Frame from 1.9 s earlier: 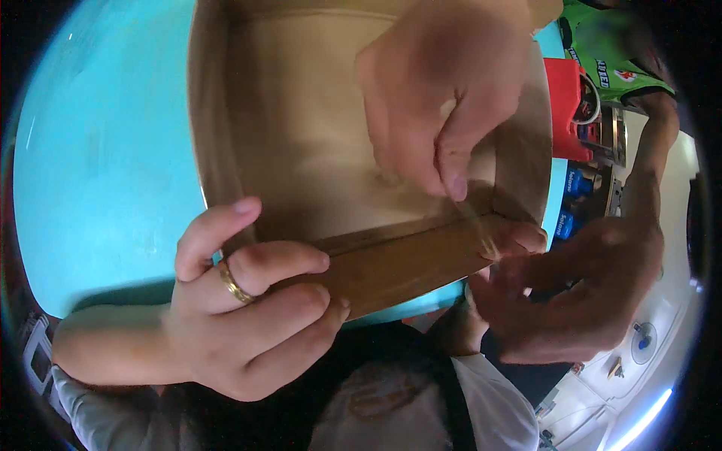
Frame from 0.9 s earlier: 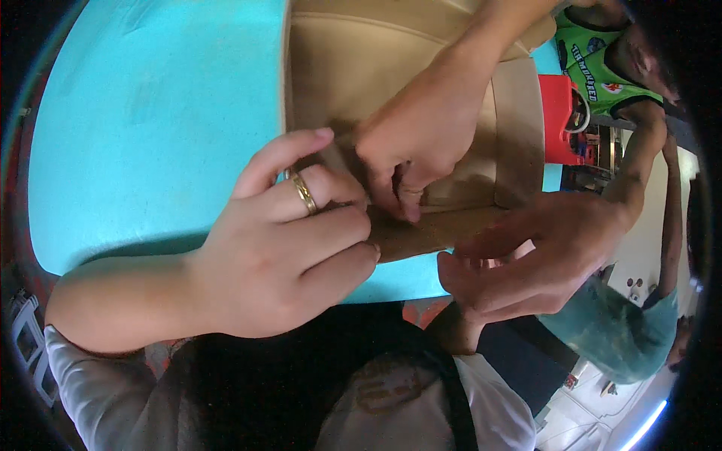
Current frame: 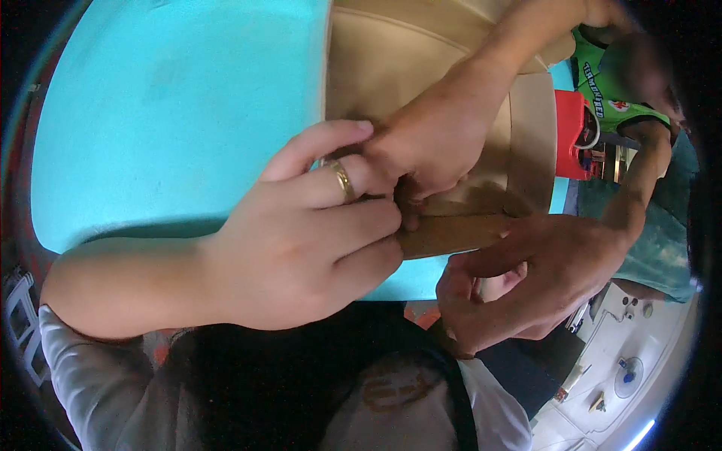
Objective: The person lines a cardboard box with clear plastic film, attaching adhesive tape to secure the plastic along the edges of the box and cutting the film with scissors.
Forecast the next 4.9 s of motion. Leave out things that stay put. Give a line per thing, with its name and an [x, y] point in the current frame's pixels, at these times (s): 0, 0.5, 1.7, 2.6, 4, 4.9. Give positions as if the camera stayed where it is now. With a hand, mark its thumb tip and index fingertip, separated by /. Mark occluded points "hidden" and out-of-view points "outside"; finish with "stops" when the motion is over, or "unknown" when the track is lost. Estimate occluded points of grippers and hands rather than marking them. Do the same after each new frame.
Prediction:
brown cardboard box: [434, 118] [444, 114] [413, 67] [431, 97] [427, 91] [433, 97]
clear plastic film: hidden hidden hidden [424, 206] [358, 205] [405, 206]
left hand: [374, 259]/[371, 253] [382, 257]/[366, 256] [352, 219]/[345, 226] [342, 216]/[335, 215] [315, 223]/[328, 209] [342, 213]/[342, 207]
right hand: [460, 159]/[475, 137] [489, 181]/[515, 162] [473, 215]/[497, 207] [467, 209]/[491, 211] [479, 221]/[503, 207] [470, 220]/[491, 207]

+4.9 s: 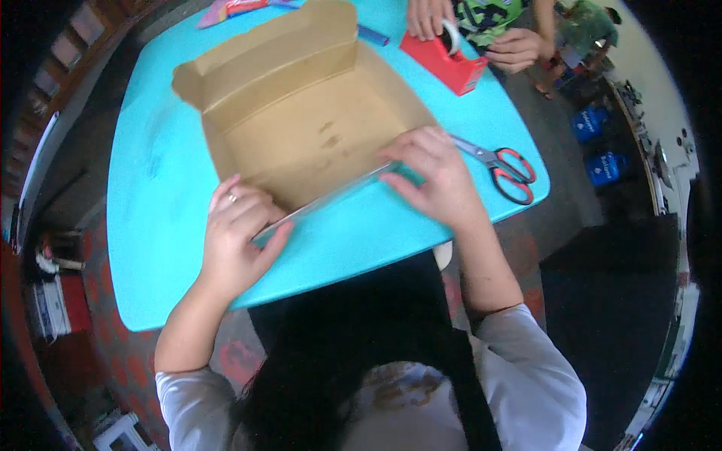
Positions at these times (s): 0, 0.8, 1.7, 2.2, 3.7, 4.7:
clear plastic film: [333, 201] [363, 186] [367, 182] [359, 201] stops
left hand: [285, 227]/[277, 221] [280, 232]/[273, 228] [283, 230]/[280, 224] [189, 371]/[161, 338] [197, 175]/[205, 167] [320, 276]/[326, 254]
right hand: [392, 177]/[390, 155] [469, 45]/[467, 56] [482, 61]/[482, 57] [483, 86]/[488, 82] [492, 63]/[492, 56] [420, 153]/[415, 145]

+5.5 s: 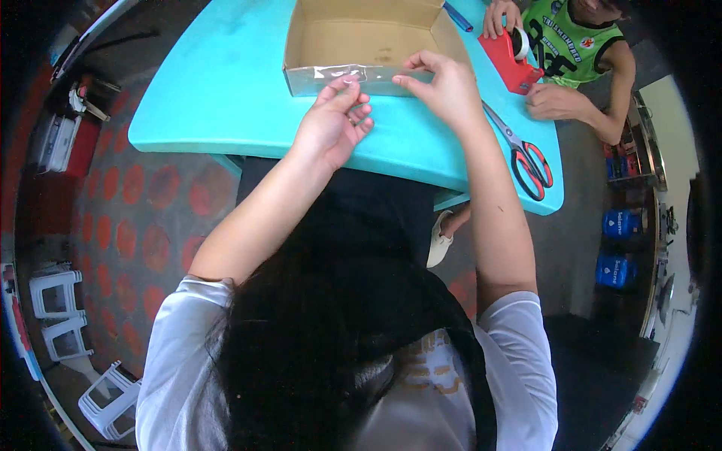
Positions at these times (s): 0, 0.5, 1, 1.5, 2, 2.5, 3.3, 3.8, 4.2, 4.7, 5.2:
clear plastic film: [370, 79] [365, 74] [362, 74] [365, 74] [371, 73] [383, 75] [406, 81] [408, 82] [399, 83] stops
strip of clear tape: hidden hidden hidden hidden hidden hidden hidden hidden [402, 26] [406, 17] [384, 5]
left hand: [351, 82]/[353, 81] [351, 84]/[355, 84] [342, 82]/[340, 80] [351, 76]/[341, 76] [360, 60]/[358, 53] [365, 78]/[366, 64] [363, 79]/[364, 67] [366, 80]/[372, 64] [368, 79]/[386, 60] [369, 76]/[389, 55] [364, 78]/[380, 62]
right hand: [394, 79]/[407, 67] [388, 73]/[391, 64] [388, 75]/[391, 66] [387, 74]/[390, 66] [385, 74]/[392, 61] [393, 79]/[400, 63] [440, 60]/[452, 46] [429, 42]/[440, 38] [391, 30]/[399, 21] [392, 35]/[394, 15] [387, 28]/[387, 22]

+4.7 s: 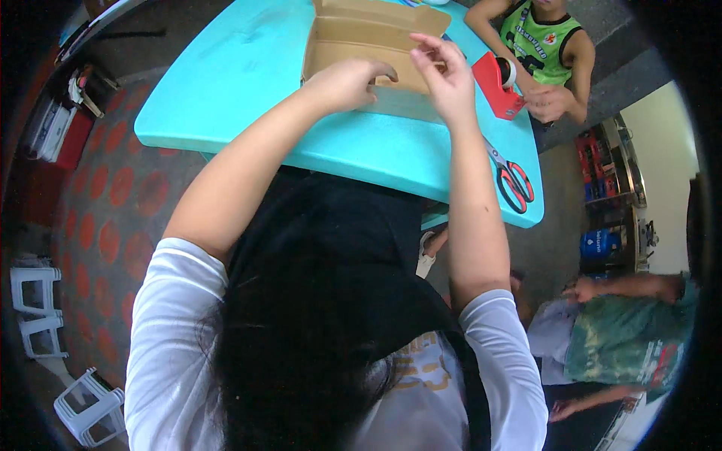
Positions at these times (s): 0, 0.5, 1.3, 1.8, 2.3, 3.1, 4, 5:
clear plastic film: [397, 103] [398, 104] [394, 88] [388, 88] [385, 88] [392, 93] [386, 89] [386, 88]
strip of clear tape: [413, 45] [395, 32] [390, 99] [384, 93] [383, 93] [392, 95] [387, 94] hidden
left hand: [372, 96]/[391, 78] [367, 97]/[382, 84] [375, 88]/[381, 75] [376, 88]/[380, 77] [375, 90]/[378, 78] [378, 94]/[380, 78] [369, 94]/[371, 79] [367, 93]/[371, 82]
right hand: [400, 60]/[402, 42] [396, 53]/[396, 48] [392, 100]/[398, 98] [388, 95]/[397, 96] [385, 92]/[398, 98] [407, 96]/[418, 109] [395, 91]/[417, 107] [401, 97]/[408, 79]

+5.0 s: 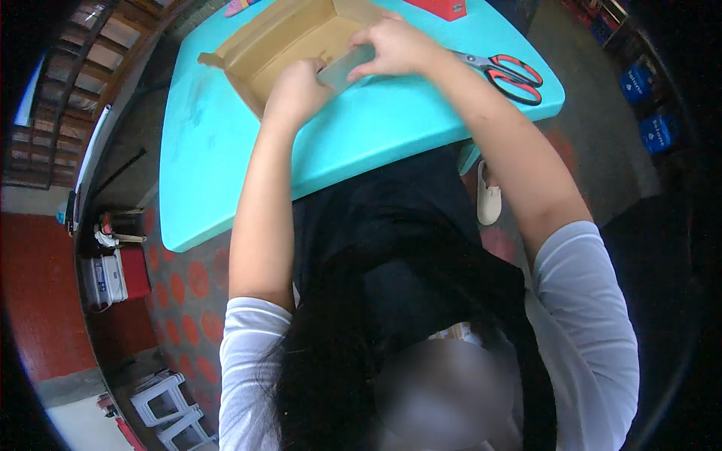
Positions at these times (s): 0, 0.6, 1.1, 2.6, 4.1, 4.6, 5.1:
brown cardboard box: [307, 47] [295, 55] stops
clear plastic film: [342, 70] [334, 83] [364, 62] [368, 60] [291, 109] [289, 109] [286, 113]
strip of clear tape: hidden hidden hidden hidden [361, 82] [393, 62] [377, 70]
left hand: [329, 86]/[326, 74] [314, 106]/[311, 87] [358, 64]/[349, 60] [358, 63]/[354, 54] stops
right hand: [361, 67]/[354, 47] outside outside [497, 15]/[482, 14] [363, 79]/[369, 75] [399, 54]/[401, 53] [384, 67]/[388, 57]

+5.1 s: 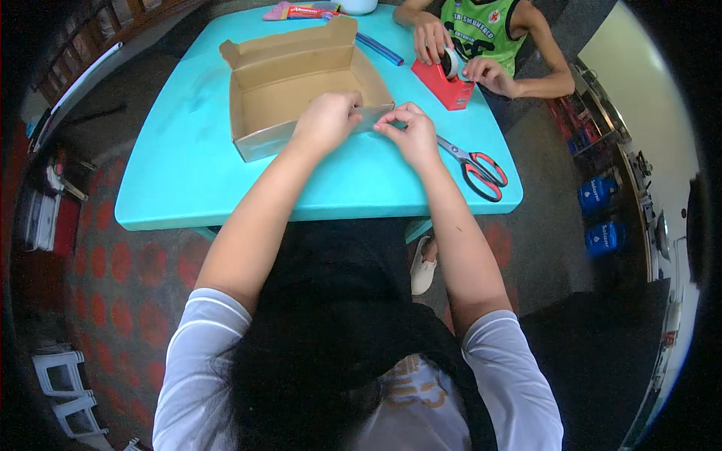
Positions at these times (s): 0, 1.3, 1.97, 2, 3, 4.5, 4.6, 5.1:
clear plastic film: [280, 138] [281, 140] [285, 140] [285, 140] [361, 122] stops
strip of clear tape: hidden hidden hidden hidden hidden [460, 91] [449, 99] [349, 174]
left hand: [356, 118]/[357, 109] [357, 118]/[356, 109] [357, 118]/[355, 108] [355, 118]/[355, 107] [337, 98]/[338, 74] [343, 121]/[336, 106] [341, 119]/[335, 99] [338, 163]/[342, 168]
right hand: [375, 129]/[382, 122] [371, 121]/[393, 111] [378, 117]/[388, 114] [378, 116]/[388, 114] [405, 111]/[404, 106] [466, 83]/[464, 83] [450, 92]/[447, 93] [361, 188]/[363, 182]

